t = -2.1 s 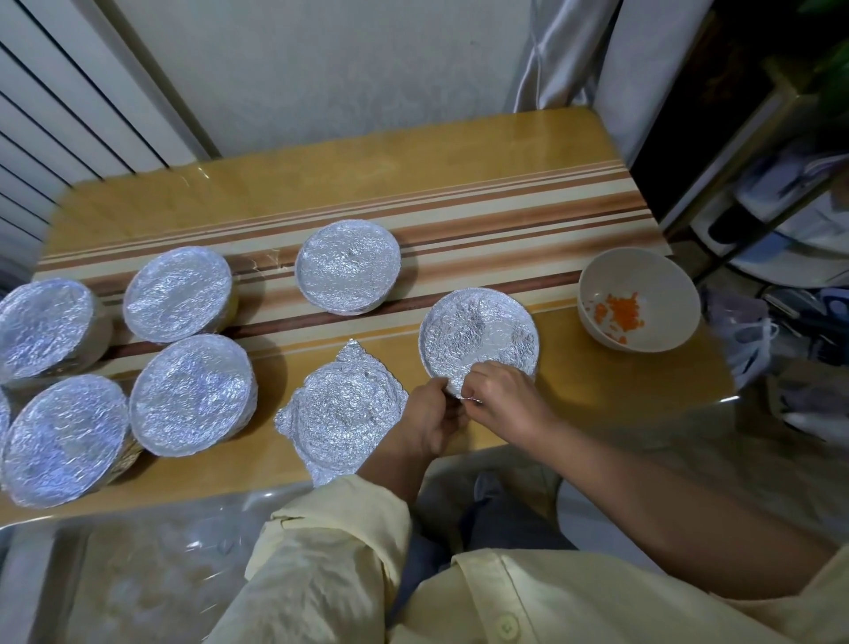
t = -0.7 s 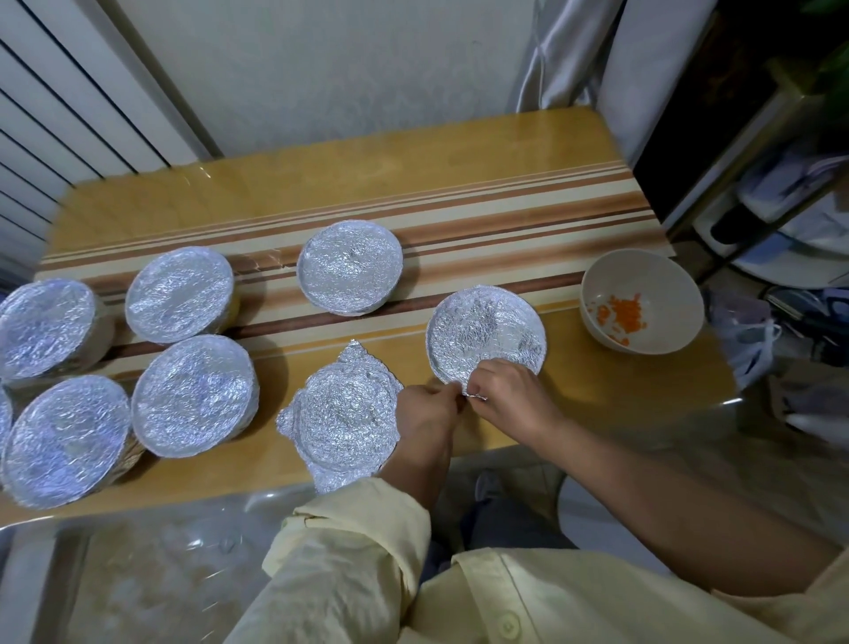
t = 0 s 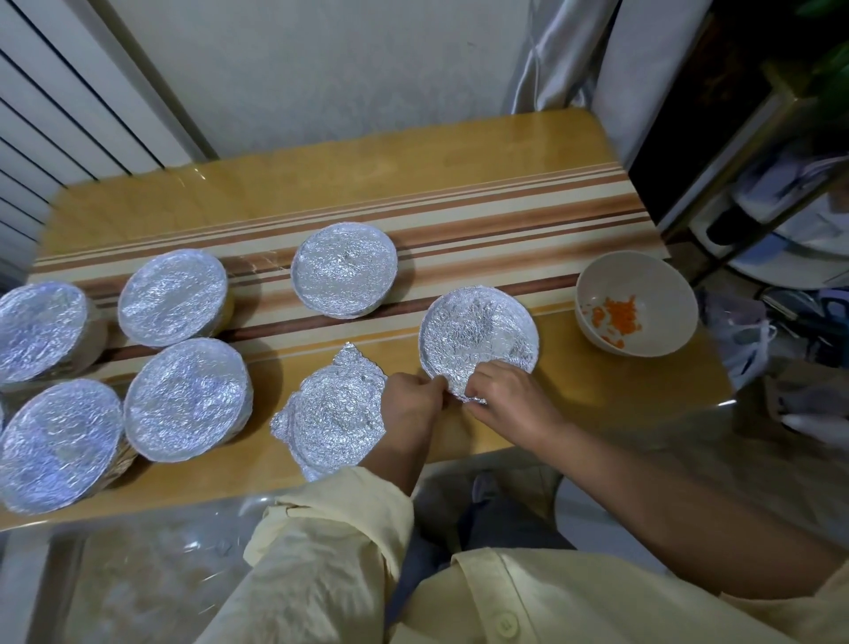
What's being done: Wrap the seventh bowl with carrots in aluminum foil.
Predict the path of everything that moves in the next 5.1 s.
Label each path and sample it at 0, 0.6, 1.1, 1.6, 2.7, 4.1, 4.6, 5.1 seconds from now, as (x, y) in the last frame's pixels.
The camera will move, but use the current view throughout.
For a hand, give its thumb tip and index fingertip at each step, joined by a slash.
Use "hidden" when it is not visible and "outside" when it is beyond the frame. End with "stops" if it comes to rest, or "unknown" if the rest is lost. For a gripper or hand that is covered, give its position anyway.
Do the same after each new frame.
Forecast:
left hand: (446, 379)/(450, 397) (461, 377)/(461, 409) (443, 378)/(451, 401) (462, 382)/(467, 394) (450, 371)/(446, 385) (449, 365)/(448, 385) (462, 380)/(465, 399) (468, 382)/(469, 395)
right hand: (472, 413)/(476, 401) (475, 406)/(473, 400) (479, 410)/(483, 400) (475, 407)/(479, 398) (485, 405)/(479, 400) (481, 402)/(477, 394) (491, 398)/(492, 393) (496, 400)/(496, 396)

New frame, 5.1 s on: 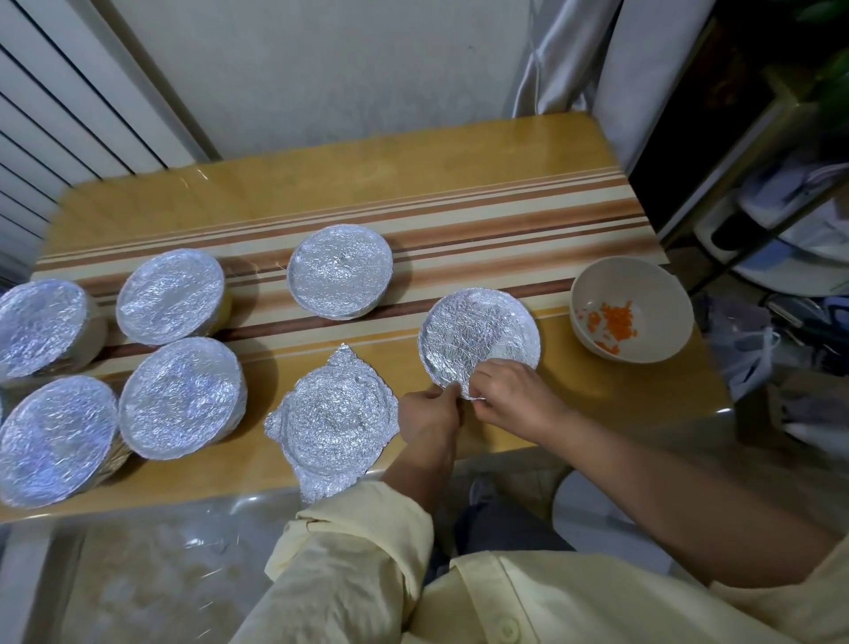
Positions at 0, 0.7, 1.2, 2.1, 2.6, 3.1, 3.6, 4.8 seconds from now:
left hand: (460, 385)/(460, 398) (455, 380)/(438, 379) (444, 380)/(447, 393) (455, 385)/(459, 404) (466, 387)/(467, 405) (451, 382)/(459, 397) (464, 390)/(470, 412) (444, 379)/(450, 406)

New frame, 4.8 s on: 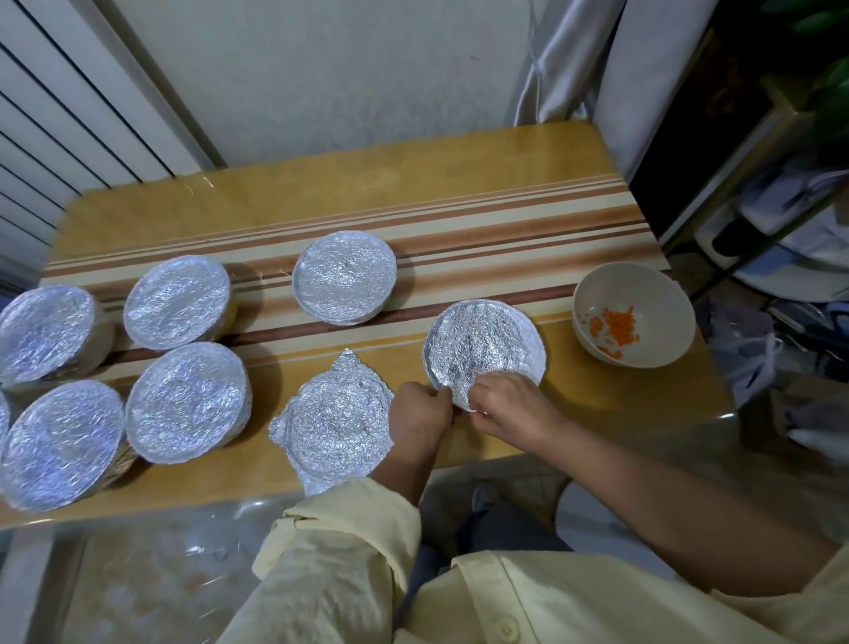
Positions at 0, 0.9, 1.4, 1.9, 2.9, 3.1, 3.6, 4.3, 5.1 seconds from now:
foil-covered purple bowl: (484, 353) (484, 355) (486, 355) (489, 353) (488, 353) (486, 355) (474, 384) (474, 386) (479, 393)
left hand: (448, 384)/(453, 410) (447, 391)/(444, 406) (472, 397)/(469, 410) (469, 402)/(462, 413) (469, 397)/(470, 417) (454, 402)/(458, 416) (422, 368)/(416, 387) (420, 360)/(432, 348) (427, 358)/(440, 348)
right hand: (487, 416)/(491, 412) (482, 425)/(486, 407) (485, 418)/(489, 416) (482, 417)/(481, 414) (489, 415)/(490, 413) (483, 415)/(483, 414) (527, 337)/(522, 329) (511, 345)/(504, 337) (495, 334)/(480, 329)

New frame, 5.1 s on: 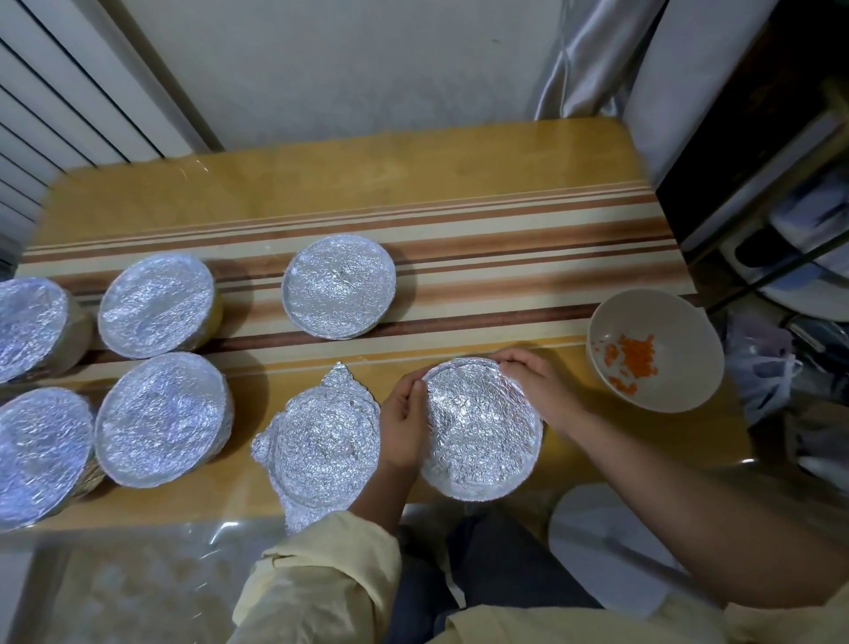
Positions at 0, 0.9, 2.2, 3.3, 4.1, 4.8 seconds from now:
foil-covered purple bowl: (478, 428) (478, 429) (451, 411) (453, 421) (447, 433) (442, 427)
left hand: (423, 384)/(438, 373) (423, 381)/(437, 367) (394, 369)/(396, 361) (396, 376)/(389, 374) (418, 363)/(419, 348) (399, 367)/(409, 363)
right hand: (499, 362)/(483, 355) (455, 361)/(442, 357) (476, 349)/(472, 351) (455, 353)/(449, 355) (434, 361)/(423, 357) (466, 365)/(462, 366)

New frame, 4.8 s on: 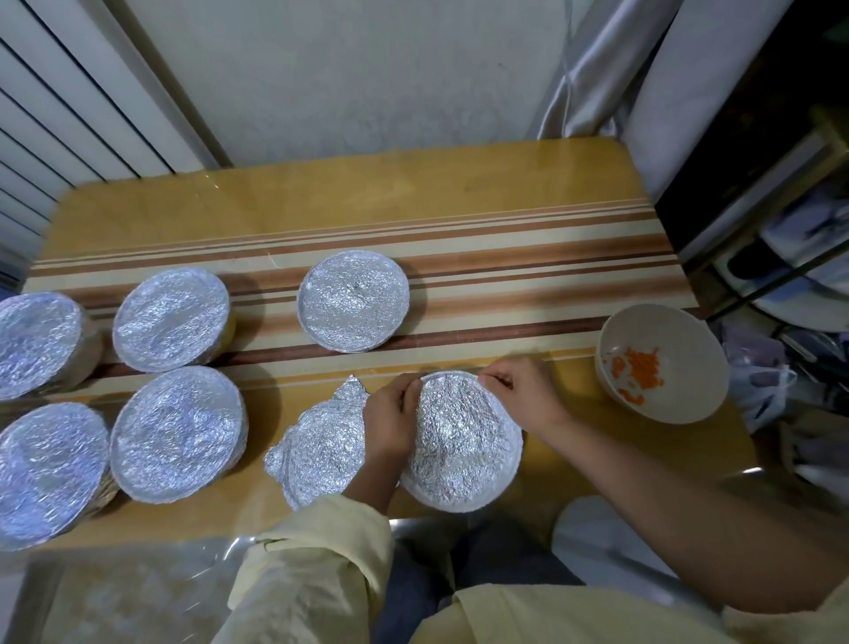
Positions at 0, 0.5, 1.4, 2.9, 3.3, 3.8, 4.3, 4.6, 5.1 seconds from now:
foil-covered purple bowl: (458, 440) (459, 441) (448, 434) (440, 436) (439, 439) (446, 436) stops
left hand: (414, 380)/(424, 376) (413, 379)/(421, 376) (380, 395)/(395, 394) (373, 413)/(390, 421) (374, 420)/(397, 450) (394, 404)/(393, 416) (378, 413)/(379, 415) (386, 436)/(406, 449) (384, 432)/(409, 462)
right hand: (480, 379)/(476, 379) (466, 375)/(458, 364) (473, 379)/(474, 380) (495, 432)/(506, 446) (494, 440)/(493, 448) (490, 446)/(495, 452) (505, 388)/(510, 414) (508, 400)/(515, 418) (502, 402)/(518, 426)

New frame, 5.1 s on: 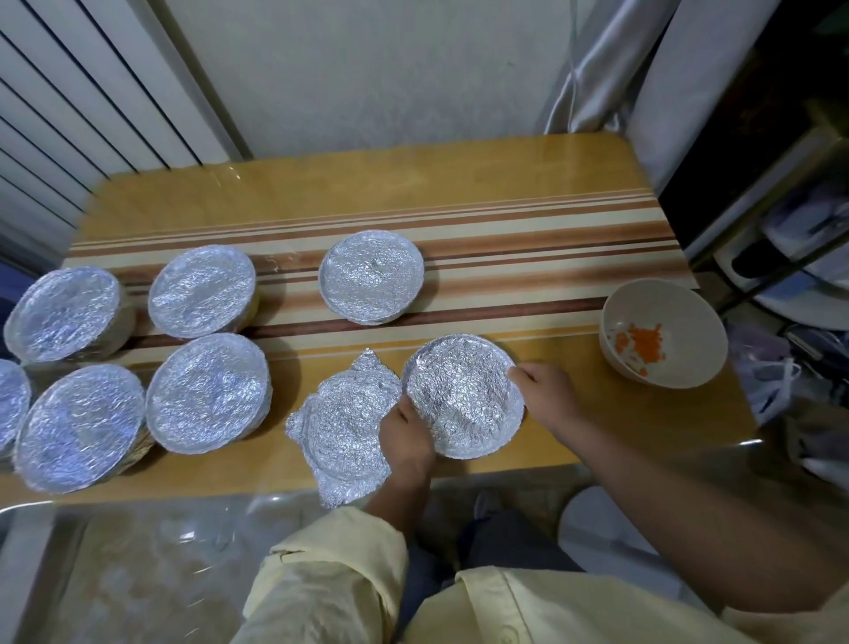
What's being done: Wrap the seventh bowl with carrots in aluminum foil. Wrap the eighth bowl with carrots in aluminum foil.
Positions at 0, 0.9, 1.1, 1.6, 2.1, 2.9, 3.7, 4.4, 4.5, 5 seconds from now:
foil-covered purple bowl: (463, 396) (503, 282) (497, 280) stops
square aluminum foil sheet: (353, 425) (353, 425) (361, 420) (367, 426) (399, 442) (456, 360) (368, 402) (393, 415) (401, 422) (397, 426)
white bowl with carrots: (663, 333) (663, 333) (663, 333) (663, 333) (663, 333) (602, 343) (436, 444) hidden hidden hidden
left hand: (399, 394)/(423, 422) (376, 387)/(368, 393) (361, 404)/(346, 394) (341, 432)/(319, 400) (370, 421)/(365, 424) (416, 363)/(419, 357) (330, 403)/(334, 396) (343, 398)/(331, 429) (345, 401)/(330, 438) (342, 410)/(328, 443)
right hand: (511, 368)/(526, 388) (521, 316)/(523, 315) (517, 310)/(515, 313) (407, 403)/(423, 385) (447, 398)/(451, 395) (606, 379)/(605, 397) (457, 419)/(457, 389) (443, 389)/(447, 393) (450, 392)/(453, 397) (453, 390)/(471, 393)

